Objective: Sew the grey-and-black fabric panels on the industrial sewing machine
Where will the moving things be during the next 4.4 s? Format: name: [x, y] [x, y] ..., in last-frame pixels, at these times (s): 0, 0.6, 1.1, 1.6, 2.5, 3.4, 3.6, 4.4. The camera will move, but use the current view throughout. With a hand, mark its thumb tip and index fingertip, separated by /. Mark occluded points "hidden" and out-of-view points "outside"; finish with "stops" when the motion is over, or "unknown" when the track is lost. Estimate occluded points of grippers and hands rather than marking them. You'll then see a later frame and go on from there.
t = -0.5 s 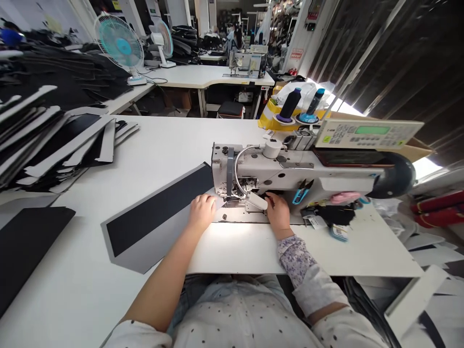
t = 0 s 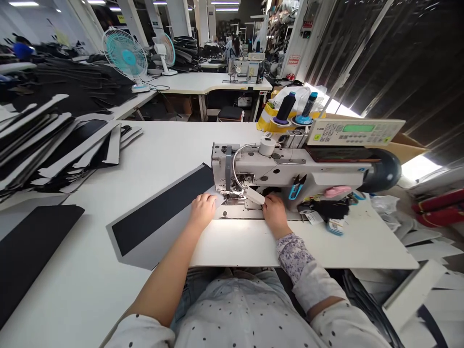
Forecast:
grey-and-black fabric panel: [167, 216] [182, 248] [189, 232] [189, 230] [191, 224] [197, 210] [197, 212] [190, 215]
small black fabric tab: hidden hidden [265, 199] [226, 202] hidden hidden hidden hidden
small white label: hidden hidden hidden hidden hidden [314, 215] [261, 209] [224, 201]
left hand: [212, 203]/[216, 200] [215, 214]/[221, 207] [215, 200]/[217, 201] [217, 211]/[223, 205] [219, 203]/[221, 201] [224, 211]/[226, 206] [240, 215]/[244, 215] [221, 203]/[220, 203]
right hand: [265, 202]/[261, 198] [267, 202]/[261, 198] [265, 201]/[263, 197] [231, 206]/[225, 203] [237, 198]/[231, 196] [310, 219]/[308, 219] [265, 216]/[263, 217] [225, 214]/[222, 208]

